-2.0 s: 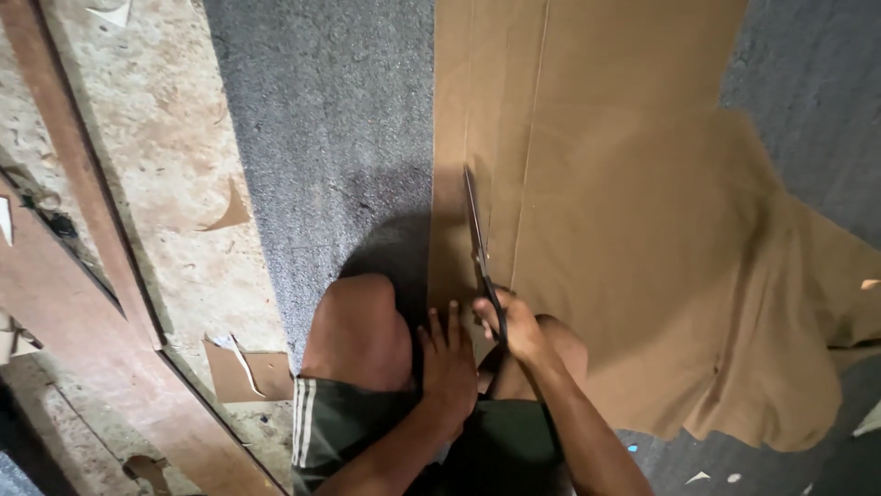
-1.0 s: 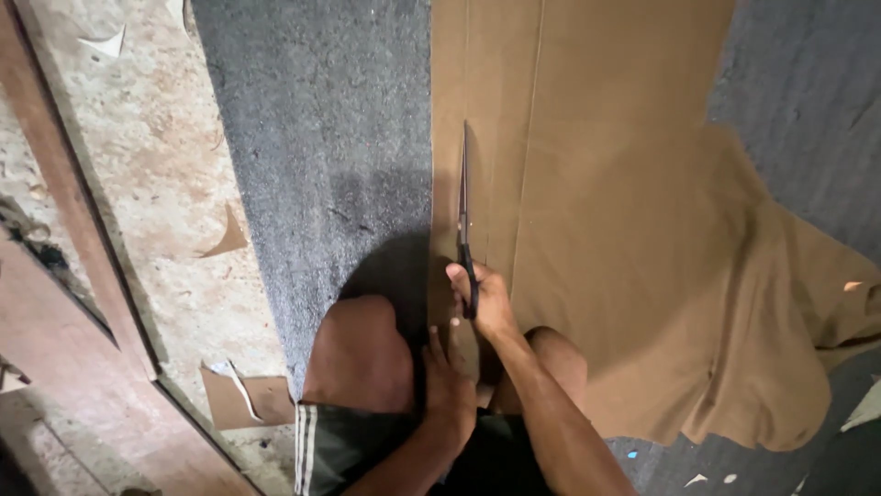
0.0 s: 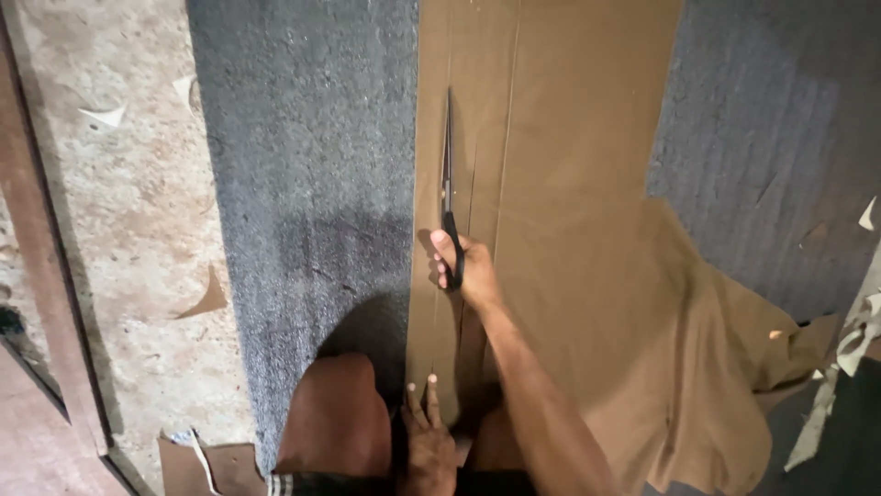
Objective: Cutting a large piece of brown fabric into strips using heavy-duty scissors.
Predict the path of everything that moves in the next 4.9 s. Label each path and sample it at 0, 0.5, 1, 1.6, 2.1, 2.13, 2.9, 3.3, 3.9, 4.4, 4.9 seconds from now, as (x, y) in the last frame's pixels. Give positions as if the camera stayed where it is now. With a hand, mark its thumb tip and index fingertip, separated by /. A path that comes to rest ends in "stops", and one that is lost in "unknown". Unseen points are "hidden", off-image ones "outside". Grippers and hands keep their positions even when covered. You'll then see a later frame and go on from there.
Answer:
large black-handled scissors: (447, 196) (450, 159) (451, 123) (466, 210) (464, 229) (464, 227) (445, 178) (440, 158) (433, 94) (433, 57) (433, 22)
left hand: (464, 449)/(436, 419) (468, 443)/(438, 433) (467, 422)/(458, 415) (419, 108)/(396, 84) (424, 123)/(401, 102) (425, 122)/(401, 101) (414, 124)/(392, 102) (411, 126)/(390, 103) (410, 130)/(389, 106) stops
right hand: (438, 229)/(436, 251) (441, 189)/(444, 219) (440, 161)/(444, 193) (456, 239)/(465, 261) (460, 260)/(464, 269) (460, 261)/(465, 269) (438, 211)/(442, 221) (432, 183)/(436, 195) (425, 125)/(426, 140) (425, 87)/(425, 109) (427, 46)/(427, 83)

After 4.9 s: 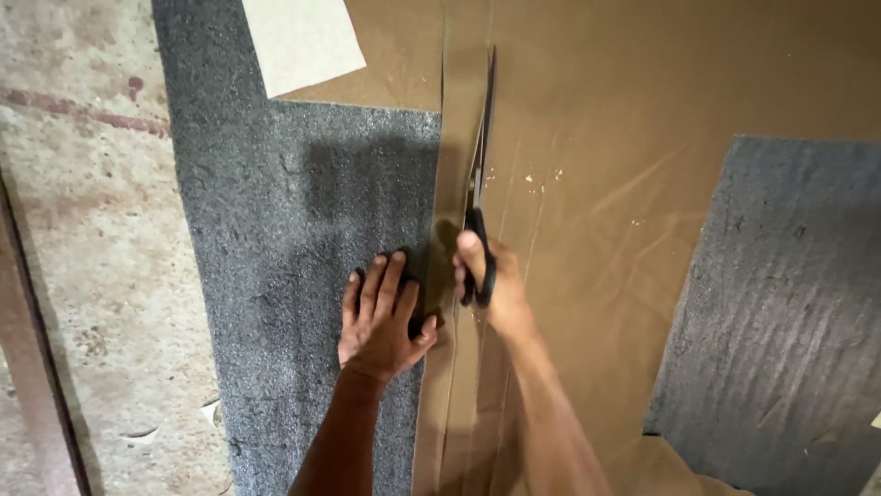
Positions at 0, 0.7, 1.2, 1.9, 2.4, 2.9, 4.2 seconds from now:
large black-handled scissors: (476, 186) (473, 105) (487, 31) outside outside outside (524, 182)
left hand: (433, 317)/(411, 281) (429, 304)/(407, 271) (426, 300)/(406, 265) (432, 280)/(414, 245) (432, 263)/(413, 228) (433, 250)/(415, 217) (399, 223)/(380, 179)
right hand: (465, 239)/(461, 267) (460, 150)/(461, 189) (472, 75)/(470, 128) outside/(515, 4) outside outside (507, 244)/(524, 244)

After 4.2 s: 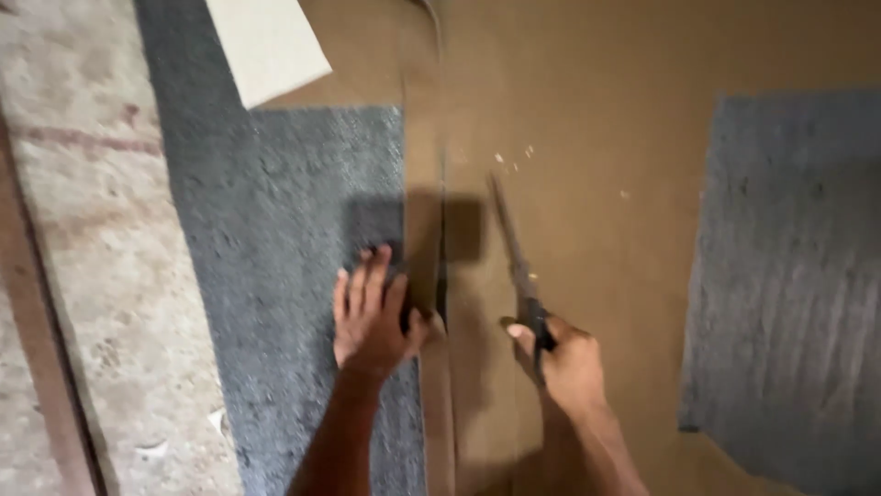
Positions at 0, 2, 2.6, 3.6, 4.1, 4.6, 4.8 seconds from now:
large black-handled scissors: (523, 278) (484, 456) (477, 441) (475, 368) (463, 328) (461, 286) (461, 285)
right hand: (510, 333)/(529, 336) outside outside (464, 431)/(467, 427) (447, 381)/(457, 390) (448, 335)/(450, 345) (446, 329)/(449, 342)

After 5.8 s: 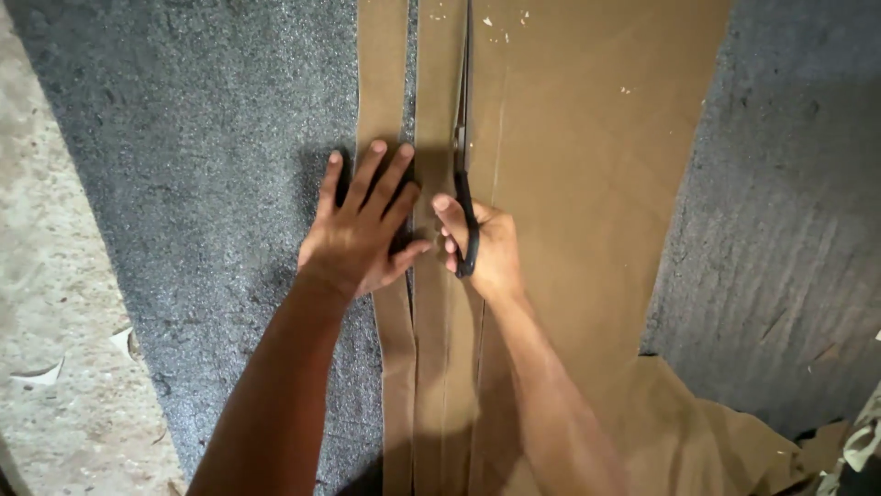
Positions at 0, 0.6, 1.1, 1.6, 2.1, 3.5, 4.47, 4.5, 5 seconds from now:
large black-handled scissors: (461, 146) (445, 112) (384, 136) (378, 215) (371, 302) (374, 232) (378, 110) (380, 101) (381, 27)
left hand: (427, 245)/(413, 184) (362, 219)/(335, 172) (332, 182)/(318, 156) (294, 128)/(251, 102) (334, 234)/(277, 201) (344, 254)/(294, 222) (350, 241)/(299, 207) (350, 241)/(300, 207) (346, 229)/(298, 193)
right hand: (441, 199)/(445, 230) (433, 170)/(433, 190) (379, 190)/(389, 214) (367, 261)/(372, 280) (358, 357)/(364, 360) (369, 286)/(367, 293) (367, 157)/(373, 190) (368, 149)/(373, 184) (370, 72)/(376, 116)

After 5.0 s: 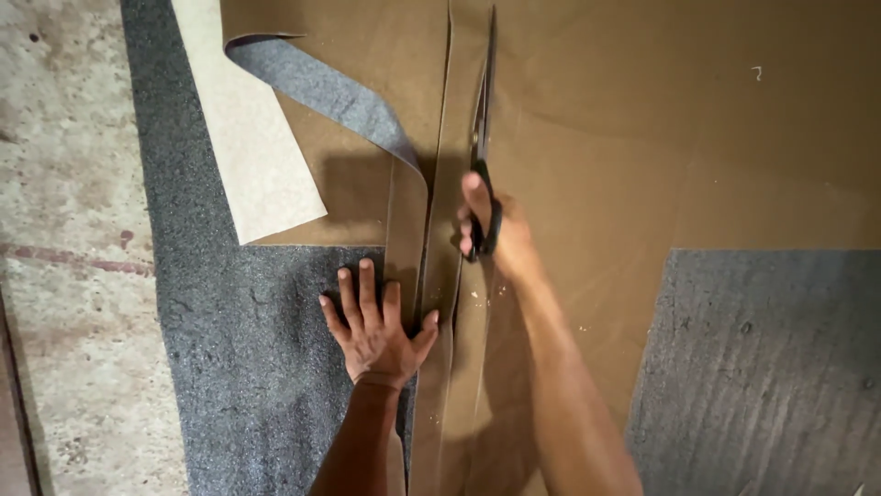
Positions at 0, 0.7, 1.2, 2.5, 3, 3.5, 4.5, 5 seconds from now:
large black-handled scissors: (479, 143) (487, 74) (495, 11) (522, 419) (509, 456) (499, 430) (493, 383) (488, 347)
left hand: (433, 314)/(390, 281) (434, 308)/(394, 276) (433, 304)/(393, 270) (439, 284)/(380, 248) unknown
right hand: (470, 184)/(467, 215) (478, 104)/(471, 151) (480, 37)/(476, 89) (506, 476)/(514, 480) outside outside (475, 442)/(480, 443) (478, 395)/(476, 399)

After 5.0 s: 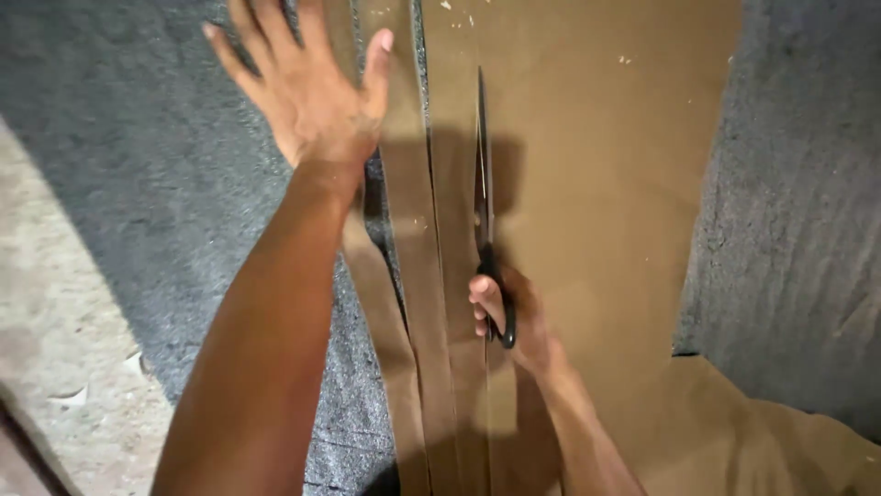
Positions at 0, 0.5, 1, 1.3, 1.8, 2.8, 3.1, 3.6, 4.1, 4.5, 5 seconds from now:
large black-handled scissors: (485, 225) (457, 171) (462, 273) (457, 295) (452, 262) (455, 159) (447, 130) (438, 38) outside outside outside
left hand: (385, 35)/outside outside (406, 157)/(322, 109) (404, 208)/(327, 161) (406, 222)/(330, 178) (416, 229)/(343, 184) (414, 234)/(344, 192) (414, 223)/(343, 184) (416, 219)/(348, 176) (412, 214)/(347, 172) (413, 212)/(351, 171)
right hand: (478, 278)/(478, 289) (453, 226)/(454, 245) (447, 329)/(457, 339) (445, 352)/(457, 363) (441, 325)/(447, 336) (461, 211)/(449, 229) (438, 183)/(435, 201) (432, 84)/(440, 139) outside/(440, 62) outside outside

